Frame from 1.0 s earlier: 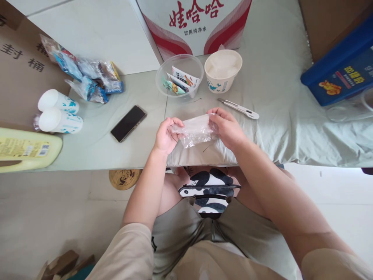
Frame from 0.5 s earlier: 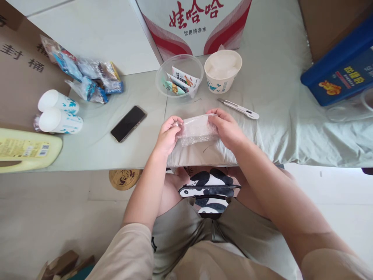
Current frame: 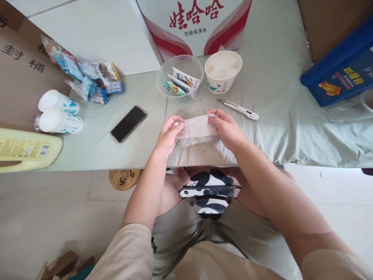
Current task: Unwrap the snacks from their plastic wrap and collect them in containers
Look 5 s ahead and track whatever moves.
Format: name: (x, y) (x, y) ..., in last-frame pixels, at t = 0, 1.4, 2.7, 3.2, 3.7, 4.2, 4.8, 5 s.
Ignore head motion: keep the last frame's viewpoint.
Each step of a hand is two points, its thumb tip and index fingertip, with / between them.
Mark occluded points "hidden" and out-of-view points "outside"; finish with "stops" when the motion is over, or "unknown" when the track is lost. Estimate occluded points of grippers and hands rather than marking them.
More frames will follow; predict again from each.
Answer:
clear plastic wrap: (196, 129) (195, 128) (204, 127) (204, 40) (221, 51) (221, 62) stops
clear plastic wrap: (97, 93) (97, 93) (97, 93) (97, 93) (97, 93) (97, 93) (97, 93) (84, 92)
blue and brown snack packets: (100, 96) (100, 96) (100, 96) (100, 96) (100, 96) (100, 96) (100, 96) (85, 93)
left hand: (187, 125)/(181, 123) (185, 124)/(174, 115) (206, 128)/(195, 123) (211, 47)/(207, 47) (207, 36)/(211, 45) (98, 117)/(103, 111) (112, 108)/(105, 99) (96, 101)/(86, 96)
right hand: (206, 117)/(207, 117) (206, 121)/(208, 119) (208, 130)/(205, 119) (218, 122)/(210, 121) (213, 124)/(201, 124) (178, 147)/(174, 148) (178, 149)/(175, 152) (179, 151)/(174, 153)

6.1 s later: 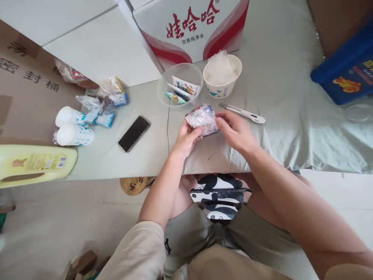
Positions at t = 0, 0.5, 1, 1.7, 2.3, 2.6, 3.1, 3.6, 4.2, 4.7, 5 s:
clear plastic wrap: (201, 120) (186, 119) (194, 121) (198, 127) (202, 129) (204, 141) (201, 139) (191, 140) (196, 125) (196, 125) (198, 123)
blue and brown snack packets: (203, 121) (187, 120) (195, 122) (199, 127) (202, 129) (205, 142) (201, 140) (198, 145) (201, 125) stops
white utility knife: (244, 114) (236, 120) (208, 128) (235, 122) (235, 129) stops
left hand: (204, 127)/(198, 113) (177, 123)/(180, 114) (190, 124)/(186, 114) (191, 130)/(189, 120) (207, 139)/(203, 124) (186, 128)/(188, 121) (203, 143)/(203, 136) (178, 123)/(178, 130) (171, 125)/(169, 120) (180, 130)/(180, 129) (180, 136)/(180, 137)
right hand: (217, 119)/(216, 117) (241, 125)/(240, 121) (213, 131)/(209, 123) (241, 128)/(236, 117) (223, 131)/(219, 125) (218, 135)/(214, 128) (217, 136)/(212, 130) (206, 148)/(199, 143) (230, 131)/(223, 120) (220, 134)/(215, 128) (222, 132)/(216, 123)

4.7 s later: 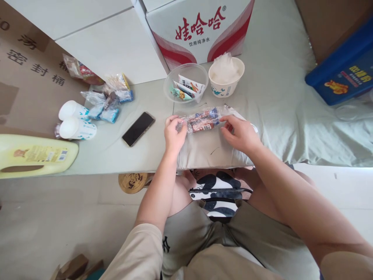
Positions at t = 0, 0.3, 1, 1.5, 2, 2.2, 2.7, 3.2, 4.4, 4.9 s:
clear plastic wrap: (200, 121) (201, 117) (204, 116) (206, 122) (202, 127) (202, 129) (203, 133) (208, 139) stops
blue and brown snack packets: (204, 121) (205, 119) (205, 118) (205, 122) (202, 124) (205, 128) (205, 129) (207, 130) (204, 132) (205, 136)
left hand: (184, 125)/(184, 124) (184, 129)/(185, 131) (199, 141)/(198, 143) (194, 138)/(195, 140) (184, 132)/(184, 136) (194, 135)/(195, 140) (197, 135)/(198, 123) (202, 138)/(208, 124) (208, 139)/(202, 117) (207, 147)/(204, 127)
right hand: (223, 128)/(218, 123) (225, 126)/(219, 118) (213, 142)/(206, 141) (220, 131)/(219, 129) (222, 131)/(225, 135) (218, 132)/(218, 136) (219, 135)/(214, 133) (218, 134)/(213, 132) (217, 138)/(210, 133) (216, 138)/(210, 134)

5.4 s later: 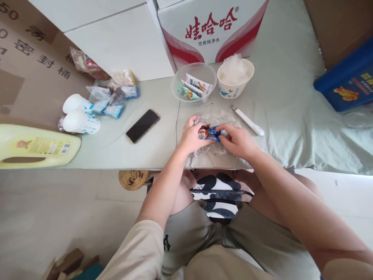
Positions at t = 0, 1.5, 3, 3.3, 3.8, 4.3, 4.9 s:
clear plastic wrap: (214, 136) (204, 129) (205, 127) (210, 126) (198, 133) (203, 121) (187, 132)
blue and brown snack packets: (210, 133) (158, 121) (202, 84) stops
left hand: (214, 143)/(207, 128) (146, 115)/(166, 116) (194, 78)/(199, 75) (205, 132)/(206, 122) (179, 154)/(181, 141) (175, 122)/(175, 123) (153, 118)/(154, 132)
right hand: (221, 137)/(215, 133) (213, 128)/(207, 125) (210, 127)/(203, 122) (215, 128)/(207, 124) (221, 157)/(213, 151) (235, 125)/(232, 120) (212, 152)/(206, 141)

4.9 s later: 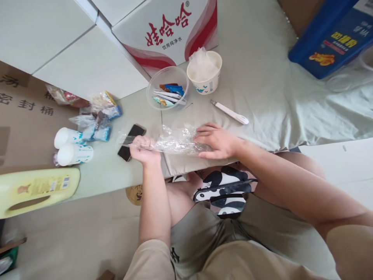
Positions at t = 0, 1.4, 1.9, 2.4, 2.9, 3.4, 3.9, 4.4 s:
clear plastic wrap: (174, 140) (176, 155) (182, 156) (184, 155) (177, 151) (179, 141) (189, 136) (185, 133)
left hand: (134, 136)/(140, 149) (134, 132)/(140, 151) (148, 133)/(149, 150) (149, 133)/(149, 148) (135, 139)/(141, 149) (140, 135)/(146, 147) (151, 136)/(159, 145) (152, 135)/(157, 140)
right hand: (200, 155)/(194, 145) (200, 146)/(191, 137) (203, 133)/(199, 130) (203, 136)/(199, 126) (196, 181)/(178, 168) (202, 136)/(197, 141) (224, 111)/(222, 122) (221, 122)/(220, 127)

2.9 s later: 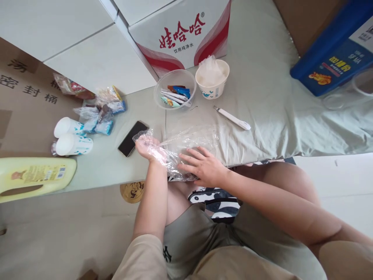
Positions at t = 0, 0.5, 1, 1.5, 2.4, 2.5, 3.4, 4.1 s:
clear plastic wrap: (178, 151) (181, 141) (191, 137) (188, 134) (192, 139) (192, 140) (196, 135) (192, 140)
left hand: (138, 135)/(143, 145) (144, 132)/(148, 143) (155, 133)/(161, 143) (155, 133)/(159, 138) (163, 134)/(162, 139) (162, 133)/(161, 138) (169, 141)/(163, 127) (170, 140)/(166, 132)
right hand: (194, 182)/(177, 167) (205, 138)/(199, 142) (228, 116)/(224, 127) (223, 126)/(221, 131) (223, 128)/(222, 132) (223, 128)/(222, 132) (228, 129)/(224, 121) (211, 147)/(209, 145)

